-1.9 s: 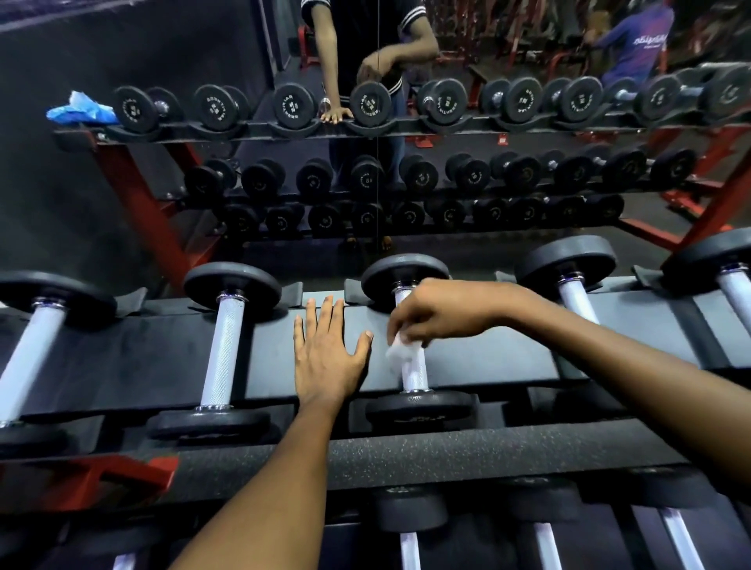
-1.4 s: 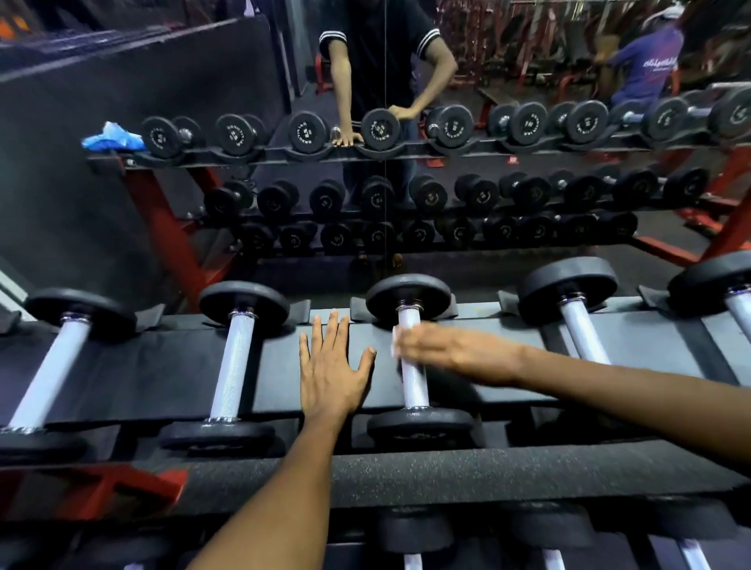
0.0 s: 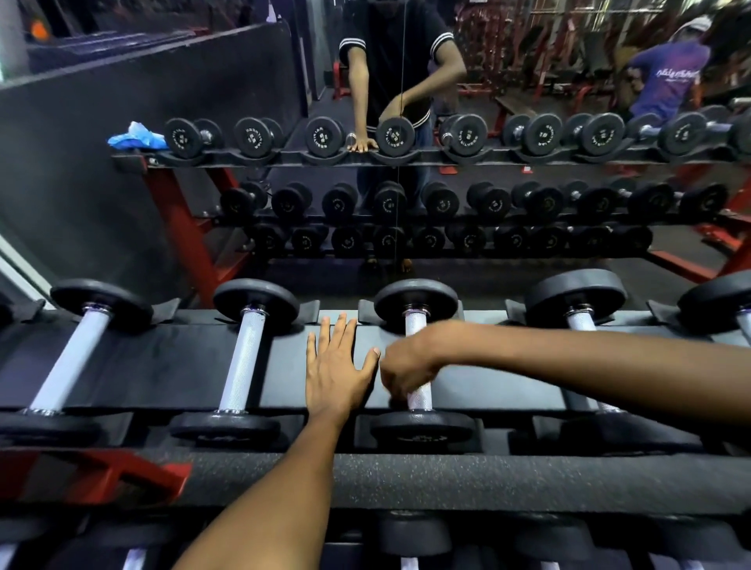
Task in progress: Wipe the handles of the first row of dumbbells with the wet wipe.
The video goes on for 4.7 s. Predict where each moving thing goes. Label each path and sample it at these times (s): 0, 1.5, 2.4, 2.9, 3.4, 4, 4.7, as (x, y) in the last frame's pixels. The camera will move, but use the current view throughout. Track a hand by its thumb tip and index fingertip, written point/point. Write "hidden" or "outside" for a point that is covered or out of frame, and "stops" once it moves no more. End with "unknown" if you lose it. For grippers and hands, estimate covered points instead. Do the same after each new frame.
white wet wipe: hidden (422, 316) (438, 367) (428, 336) (433, 397) (420, 316) (435, 345)
right hand: (406, 378)/(416, 377) (429, 341)/(419, 335) (439, 374)/(439, 369) (437, 350)/(412, 342) (439, 391)/(424, 391) (433, 327)/(415, 315) (417, 327)/(416, 323)

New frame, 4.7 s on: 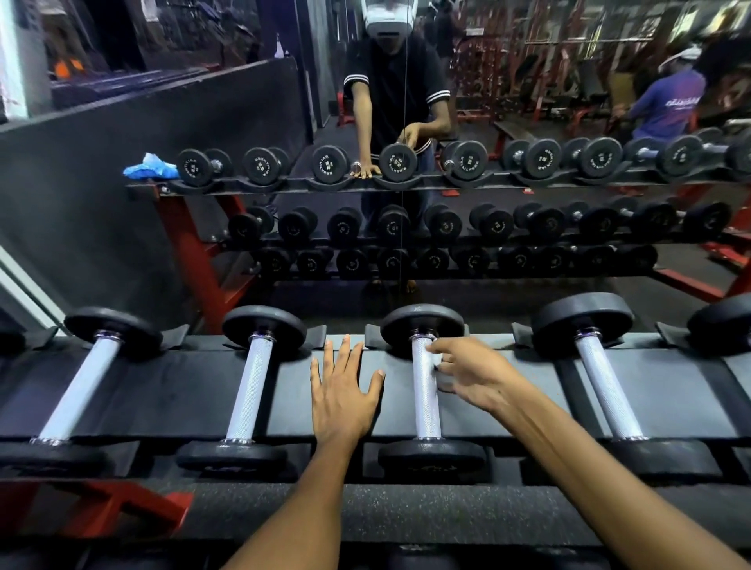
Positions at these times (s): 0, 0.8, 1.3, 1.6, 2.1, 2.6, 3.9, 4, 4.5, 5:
white wet wipe: (442, 369) (407, 349) (422, 348) (430, 347) (445, 345) (436, 348) (407, 429) (417, 426) (454, 411) (495, 397)
left hand: (377, 364)/(355, 332) (376, 366)/(354, 334) (377, 367)/(354, 334) (377, 365)/(353, 333) (376, 367)/(355, 337) (377, 365)/(355, 337) (377, 366)/(355, 336) (377, 366)/(355, 336) (376, 365)/(349, 332) (406, 348)/(385, 326)
right hand: (424, 351)/(422, 348) (411, 336)/(413, 338) (409, 347)/(401, 348) (422, 353)/(413, 356) (462, 351)/(448, 353) (437, 343)/(435, 333) (423, 428)/(405, 433) (453, 418)/(431, 427) (463, 413)/(451, 410) (496, 397)/(492, 384)

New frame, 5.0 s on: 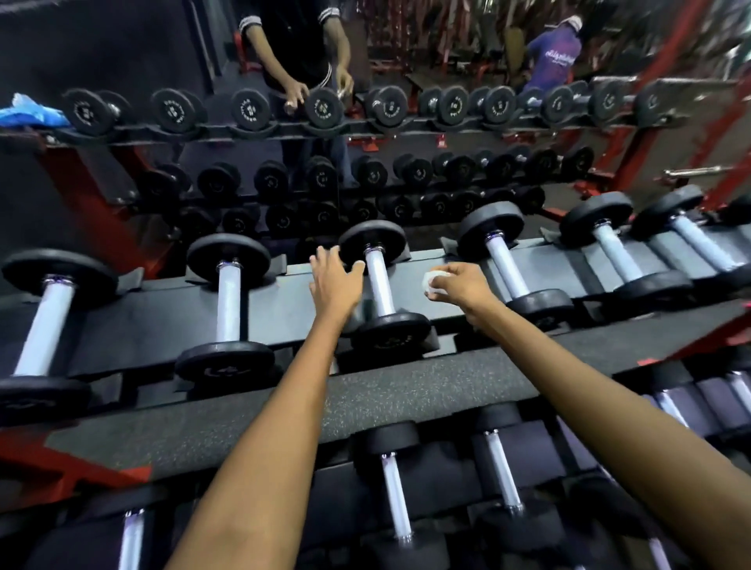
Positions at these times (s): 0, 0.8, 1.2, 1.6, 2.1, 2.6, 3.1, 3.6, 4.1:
white wet wipe: (435, 283) (535, 269) (530, 290) (497, 305) (536, 289) (500, 283) (525, 296) (539, 286) (509, 295)
left hand: (363, 258)/(342, 245) (453, 275)/(430, 253) (455, 275)/(432, 253) stops
right hand: (436, 283)/(432, 275) (532, 273)/(531, 265) (522, 297)/(526, 294) (526, 307)/(508, 311) (536, 295)/(522, 304) (510, 285)/(496, 289) (528, 288)/(509, 296) (541, 292)/(523, 293) (527, 302)/(509, 302)

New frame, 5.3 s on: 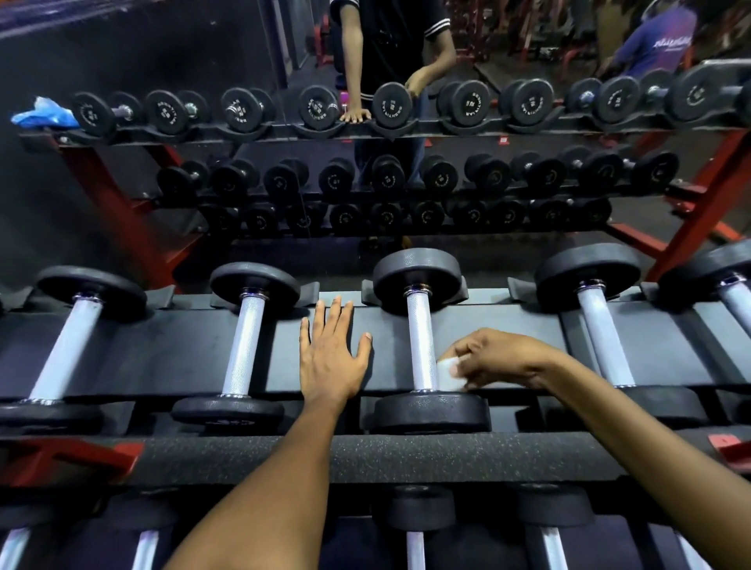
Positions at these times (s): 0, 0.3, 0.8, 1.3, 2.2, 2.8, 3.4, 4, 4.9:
white wet wipe: (449, 374) (441, 338) (440, 355) (433, 305) (424, 347) (416, 306) (406, 308) (427, 327) (457, 355)
right hand: (455, 376)/(438, 374) (439, 353)/(436, 350) (444, 360)/(434, 359) (437, 315)/(423, 310) (435, 373)/(420, 343) (433, 320)/(417, 319) (422, 314)/(411, 312) (397, 330)/(402, 328) (459, 356)/(447, 361)

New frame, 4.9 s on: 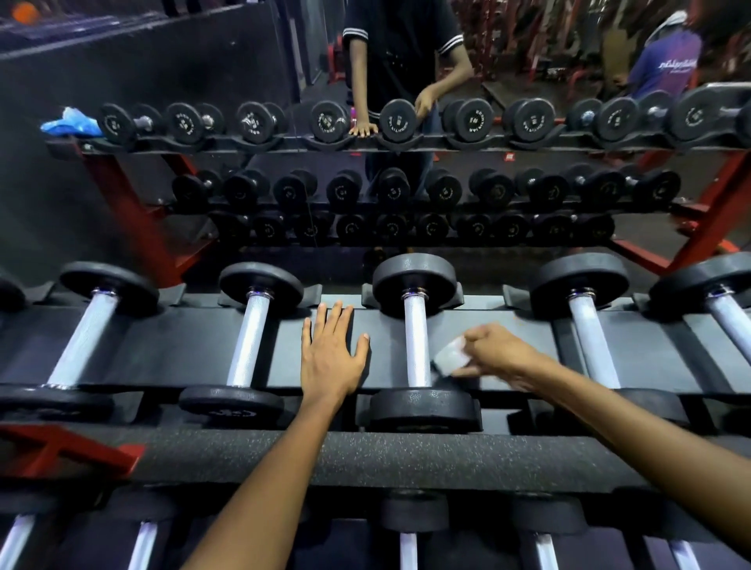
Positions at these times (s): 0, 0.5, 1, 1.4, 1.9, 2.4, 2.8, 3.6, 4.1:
white wet wipe: (451, 356) (434, 307) (419, 296) (434, 316) (424, 306) (431, 303) (436, 301) (441, 305) (444, 307)
right hand: (453, 357)/(440, 361) (426, 312)/(428, 307) (439, 302)/(413, 295) (445, 314)/(433, 310) (411, 307)/(409, 300) (411, 292)/(415, 291) (422, 300)/(430, 303) (411, 308)/(405, 316) (445, 311)/(432, 306)

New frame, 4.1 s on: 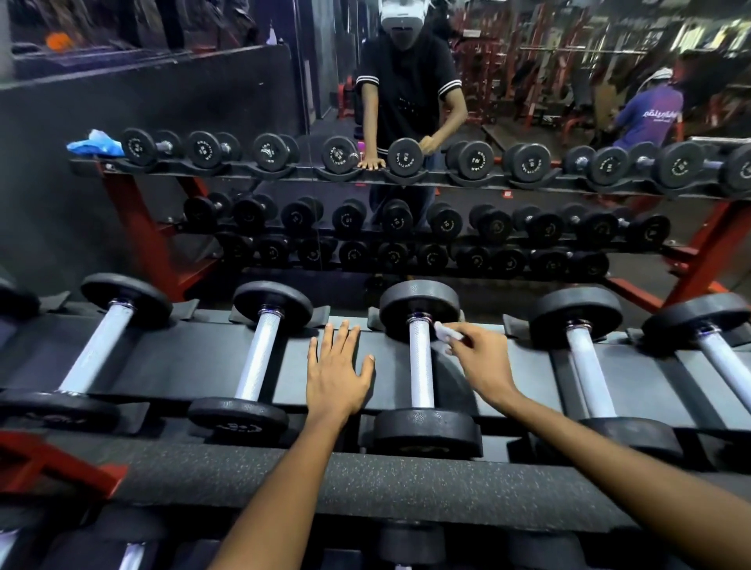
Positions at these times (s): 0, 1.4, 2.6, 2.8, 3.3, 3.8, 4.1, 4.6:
white wet wipe: (447, 333) (431, 328) (465, 372) (513, 373) (641, 388) (613, 401) (610, 410) (578, 412)
left hand: (367, 354)/(353, 321) (368, 352)/(353, 322) (369, 345)/(351, 328) (429, 328)/(421, 325) (524, 364)/(496, 338) (518, 362)/(490, 329) (526, 362)/(490, 328) (520, 360)/(491, 326)
right hand: (448, 336)/(436, 331) (403, 319)/(411, 314) (481, 372)/(462, 366) (530, 373)/(510, 363) (655, 391)/(632, 377) (607, 405)/(611, 401) (620, 421)/(591, 415) (618, 425)/(581, 421)

